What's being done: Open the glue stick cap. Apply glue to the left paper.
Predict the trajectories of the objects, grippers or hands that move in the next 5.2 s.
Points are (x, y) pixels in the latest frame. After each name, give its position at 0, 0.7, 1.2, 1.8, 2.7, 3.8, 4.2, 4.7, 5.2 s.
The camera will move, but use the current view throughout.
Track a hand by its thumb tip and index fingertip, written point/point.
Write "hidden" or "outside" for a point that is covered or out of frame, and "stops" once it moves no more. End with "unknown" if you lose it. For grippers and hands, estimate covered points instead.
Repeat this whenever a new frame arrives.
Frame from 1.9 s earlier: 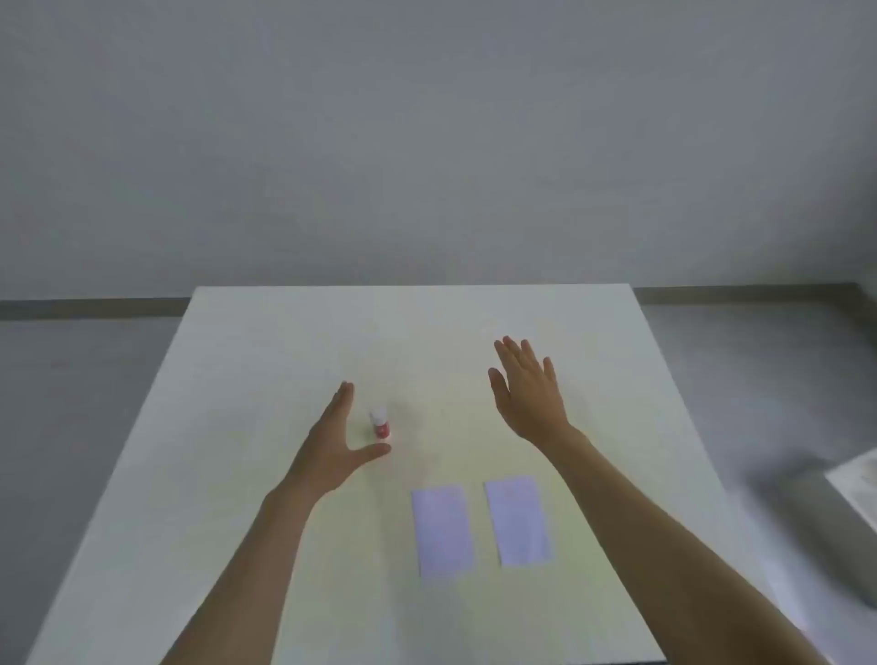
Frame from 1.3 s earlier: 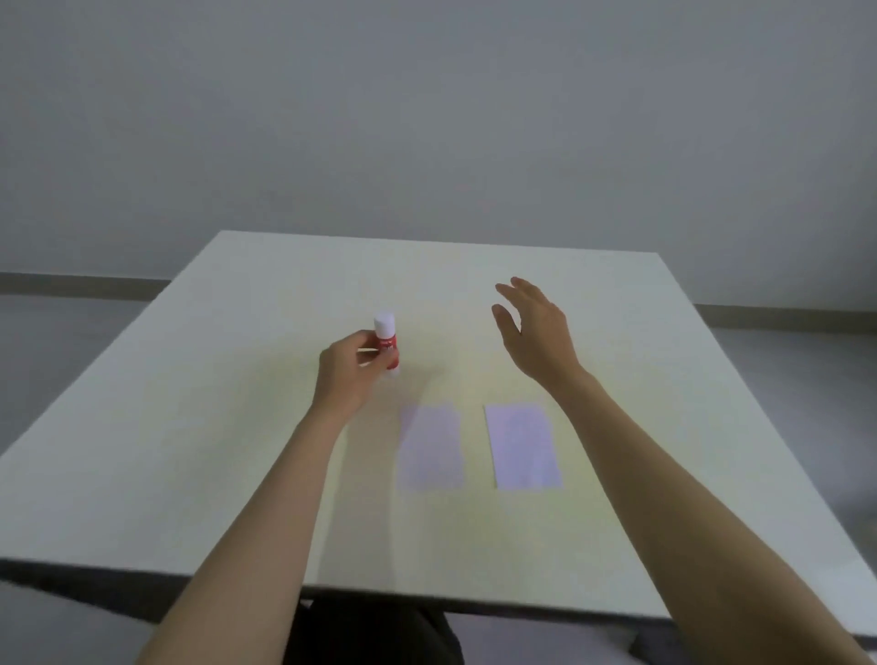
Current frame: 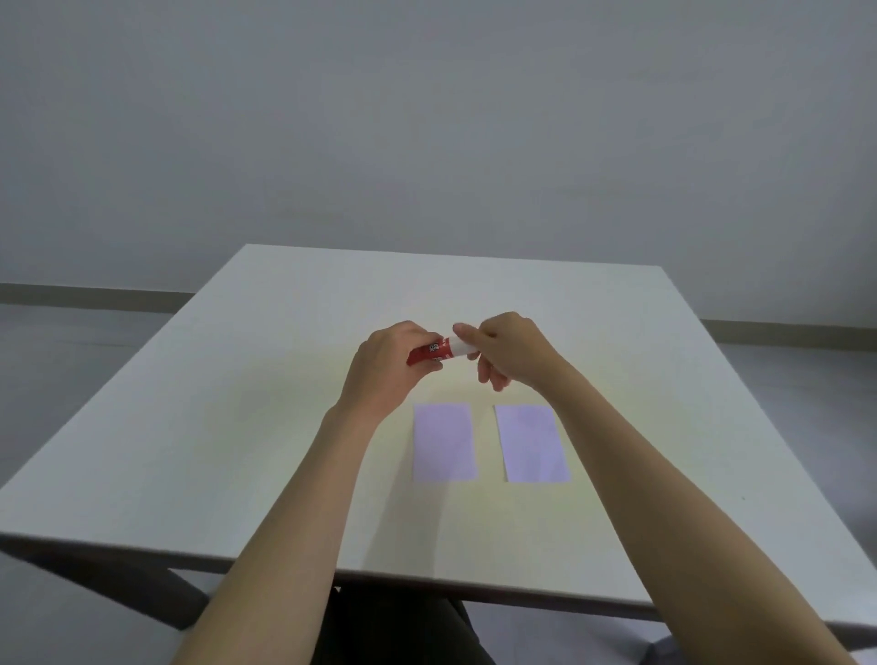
red and white glue stick: (432, 351) (412, 348) (401, 336) (431, 329) (486, 340) (439, 384) (472, 384) (437, 390) (425, 411)
white glue stick cap: (462, 346) (518, 309) (586, 360) stops
left hand: (438, 362)/(441, 345) (419, 359)/(416, 350) (406, 341)/(405, 342) (424, 307)/(431, 311) (421, 439)/(416, 382) (424, 464)/(422, 397) (425, 465)/(424, 403) (426, 464)/(423, 398) (426, 463)/(431, 408)
right hand: (453, 329)/(474, 358) (511, 313)/(518, 300) (598, 363)/(589, 355) (437, 348)/(442, 334) (489, 328)/(481, 333) (435, 380)/(443, 380) (466, 383)/(474, 386) (430, 386)/(438, 388) (414, 409)/(428, 409)

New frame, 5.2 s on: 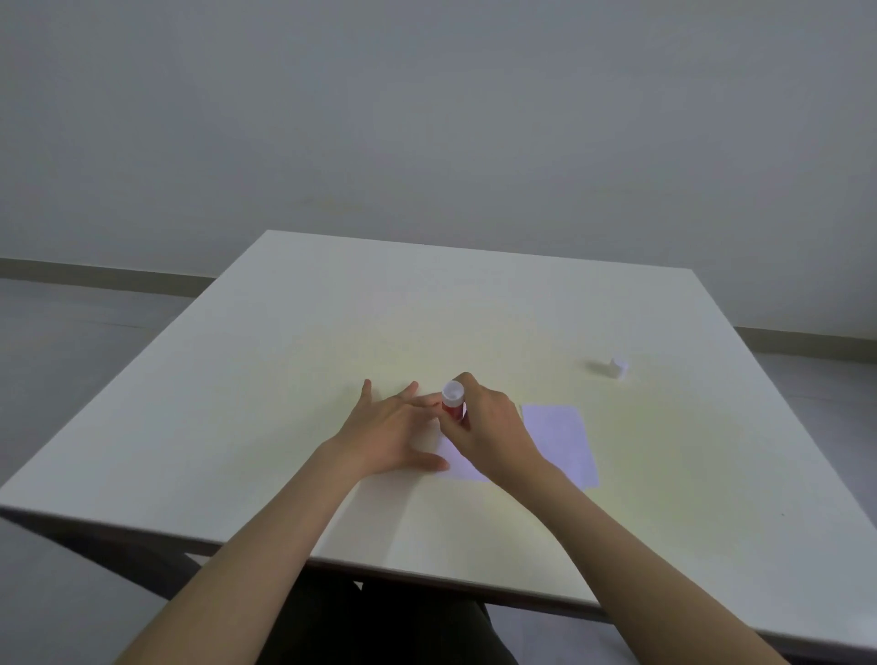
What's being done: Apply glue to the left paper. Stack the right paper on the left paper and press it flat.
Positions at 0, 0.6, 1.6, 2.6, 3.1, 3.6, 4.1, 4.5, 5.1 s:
red and white glue stick: (454, 407) (491, 428) (473, 399) (492, 402) (500, 435) (526, 404) (503, 390) (432, 343) (384, 350)
pale purple paper sheet: (559, 444) (559, 444) (559, 444) (559, 444) (559, 444) (559, 444) (559, 444) (559, 444) (578, 431)
left hand: (450, 460)/(455, 404) (451, 463)/(445, 400) (450, 460)/(452, 393) (450, 464)/(447, 395) (449, 462)/(450, 404) (447, 459)/(448, 402) (465, 411)/(464, 375) (432, 339)/(435, 345) (387, 342)/(389, 356)
right hand: (442, 405)/(456, 405) (482, 422)/(491, 428) (462, 396)/(472, 403) (482, 405)/(491, 400) (491, 437)/(505, 441) (533, 394)/(533, 401) (507, 386)/(499, 388) (514, 392)/(527, 372) (571, 421)/(576, 401)

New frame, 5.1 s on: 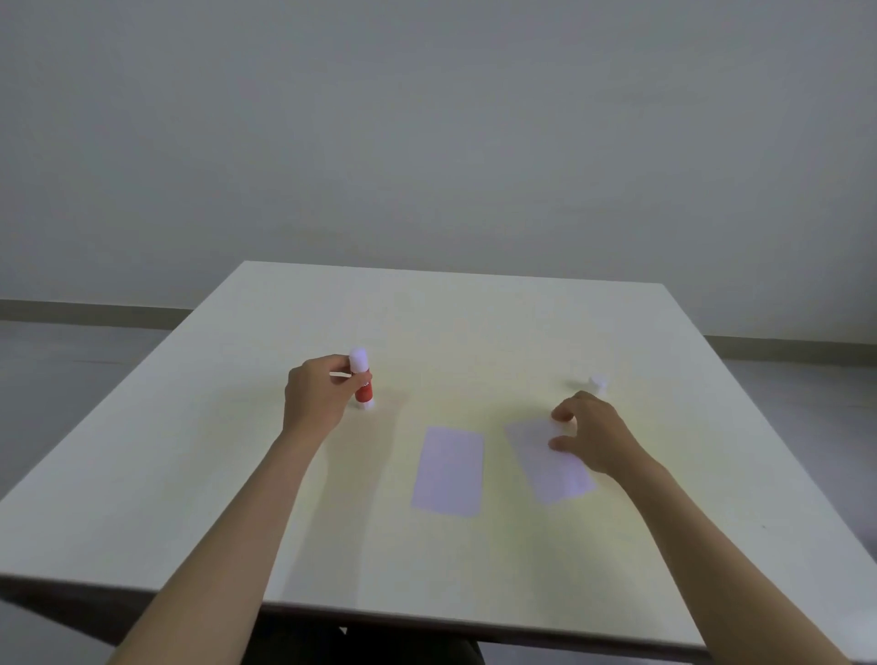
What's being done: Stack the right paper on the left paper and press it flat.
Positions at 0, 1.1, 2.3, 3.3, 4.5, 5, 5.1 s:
pale purple paper sheet: (550, 459) (445, 433) (448, 467) stops
left hand: (364, 371)/(366, 386) (421, 411)/(422, 413) (423, 452)/(421, 455) (428, 483)/(434, 427) (430, 489)/(432, 425) stops
right hand: (553, 442)/(557, 421) (474, 418)/(481, 417) (482, 454)/(487, 461) (477, 455)/(484, 468) (495, 511)/(482, 514) (464, 521)/(440, 521) (459, 509)/(429, 515)

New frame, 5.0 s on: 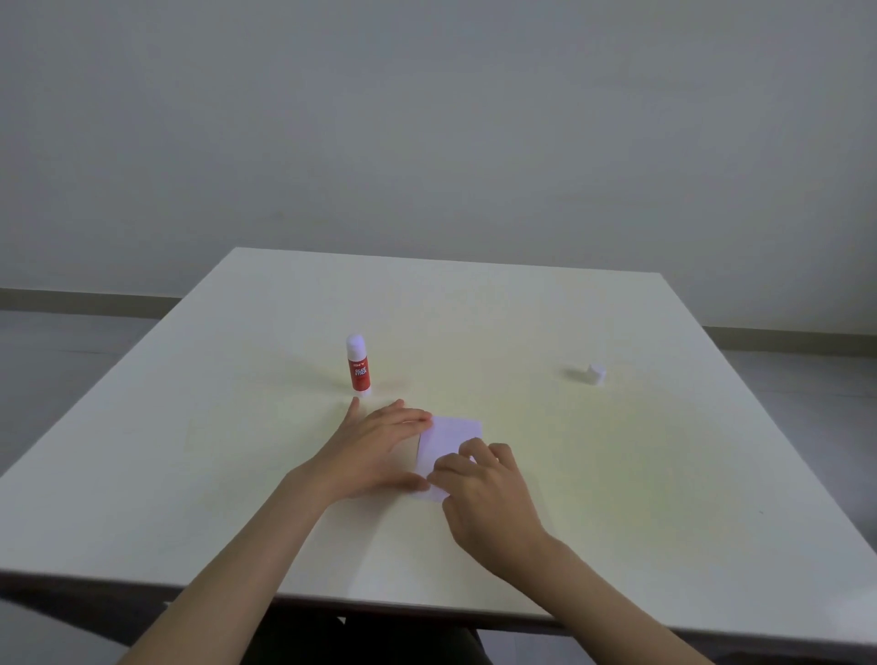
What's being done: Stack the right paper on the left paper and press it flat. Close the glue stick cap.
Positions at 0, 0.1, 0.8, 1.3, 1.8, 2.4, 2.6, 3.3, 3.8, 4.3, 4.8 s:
white glue stick cap: (596, 374) (596, 374) (596, 374) (596, 374) (596, 374) (596, 374) (596, 374) (596, 374) (596, 374) (596, 374) (572, 367)
left hand: (432, 479)/(433, 419) (433, 482)/(432, 419) (430, 482)/(433, 412) (429, 484)/(431, 415) (430, 488)/(430, 414) (430, 487)/(435, 417) (428, 485)/(430, 414) (429, 485)/(431, 412) (417, 439)/(419, 396) (371, 365)/(352, 347) (378, 361)/(380, 361)
right hand: (465, 510)/(441, 510) (460, 498)/(430, 504) (473, 437)/(445, 434) (476, 508)/(448, 508) (486, 524)/(451, 516) (459, 476)/(449, 464) (479, 506)/(462, 506) (500, 472)/(484, 462) (499, 443)/(474, 409) (596, 386)/(605, 351) (567, 372)/(567, 359)

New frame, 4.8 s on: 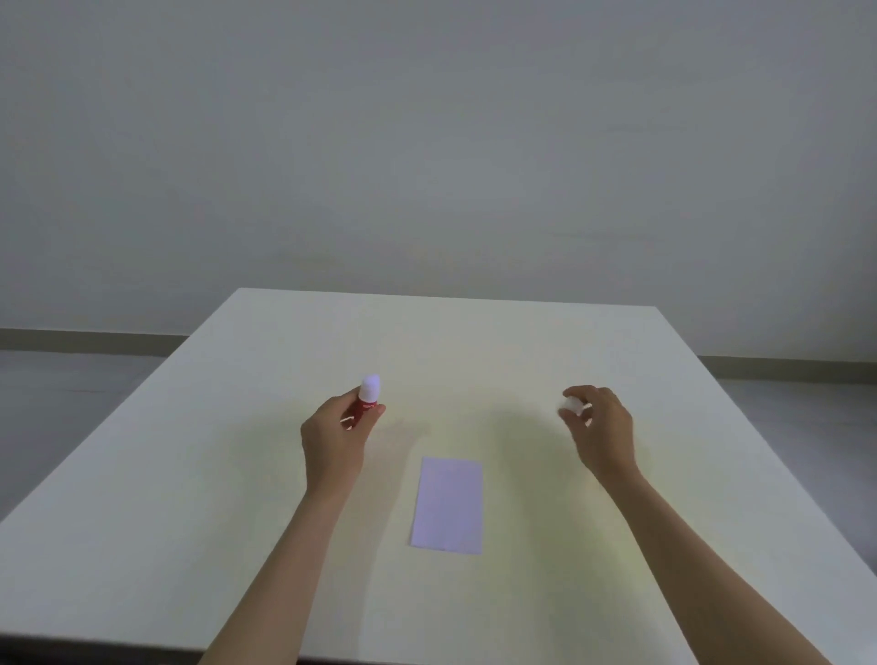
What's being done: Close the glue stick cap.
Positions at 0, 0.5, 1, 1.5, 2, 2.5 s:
red and white glue stick: (366, 402) (415, 411) (417, 415) (407, 403) (369, 411) (371, 411)
white glue stick cap: (571, 406) (461, 392) (445, 408) (417, 388) (368, 387) (368, 388)
pale purple paper sheet: hidden hidden hidden hidden (450, 501) (478, 490)
pale purple paper sheet: (448, 505) (448, 505) (448, 505) (448, 505) (450, 502) (479, 490)
left hand: (378, 402)/(380, 402) (431, 418)/(431, 382) (430, 423)/(432, 388) (415, 412)/(411, 407) (375, 403)/(370, 415) (378, 408)/(373, 409)
right hand: (567, 410)/(567, 397) (459, 405)/(458, 383) (453, 413)/(440, 391) (449, 395)/(448, 410) (431, 531)/(429, 470) (465, 514)/(457, 461)

